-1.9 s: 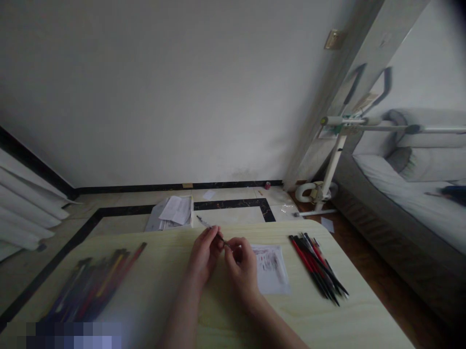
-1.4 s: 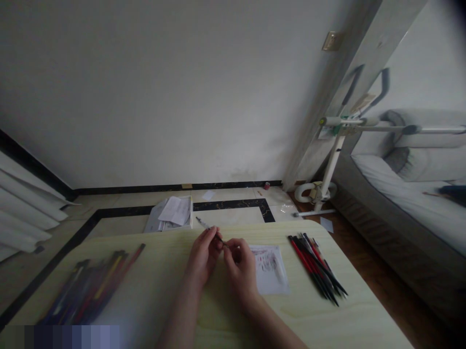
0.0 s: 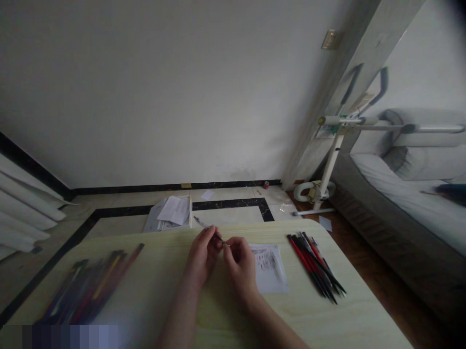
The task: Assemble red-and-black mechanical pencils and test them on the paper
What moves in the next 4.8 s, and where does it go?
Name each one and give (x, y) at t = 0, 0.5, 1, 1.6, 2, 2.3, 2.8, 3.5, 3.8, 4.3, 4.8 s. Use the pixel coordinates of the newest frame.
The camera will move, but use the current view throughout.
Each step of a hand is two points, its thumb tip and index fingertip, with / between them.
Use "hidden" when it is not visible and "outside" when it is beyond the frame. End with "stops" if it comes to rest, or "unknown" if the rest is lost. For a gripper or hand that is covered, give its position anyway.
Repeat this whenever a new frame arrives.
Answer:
left hand: (215, 230)/(217, 231) (215, 230)/(216, 231) (214, 230)/(217, 228) (217, 229)/(218, 225) (216, 229)/(219, 224) (217, 229)/(215, 223) (214, 228)/(214, 224) (215, 231)/(212, 225) (212, 228)/(211, 222) (210, 227)/(211, 222) (207, 226)/(210, 225)

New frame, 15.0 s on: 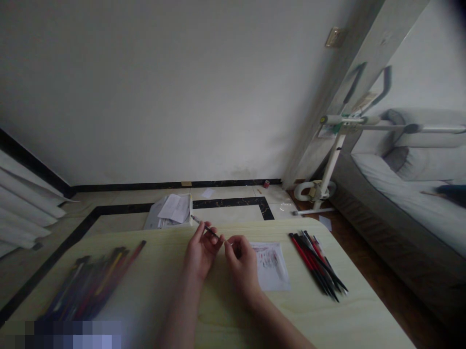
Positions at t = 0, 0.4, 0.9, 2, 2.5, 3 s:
small pencil tip piece: (229, 242) (228, 242) (230, 242) (231, 244) (248, 241) (266, 237)
right hand: (228, 243)/(229, 247) (228, 243)/(228, 247) (228, 243)/(227, 246) (227, 246)/(225, 247) (218, 259)/(214, 256) (268, 241)/(268, 241)

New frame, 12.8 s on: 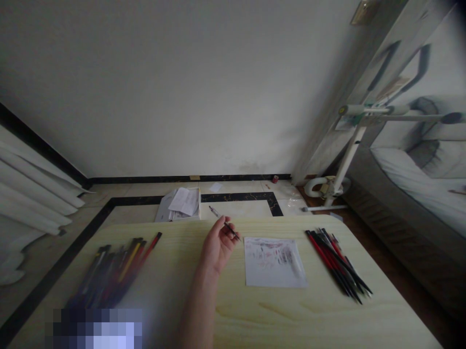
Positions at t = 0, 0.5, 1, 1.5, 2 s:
black mechanical pencil with clear end: (224, 223) (228, 224) (224, 221) (221, 219) (240, 223)
left hand: (225, 219)/(227, 220) (227, 221)/(230, 218) (222, 220)/(222, 218) (216, 218)/(218, 216) (232, 224)/(230, 217)

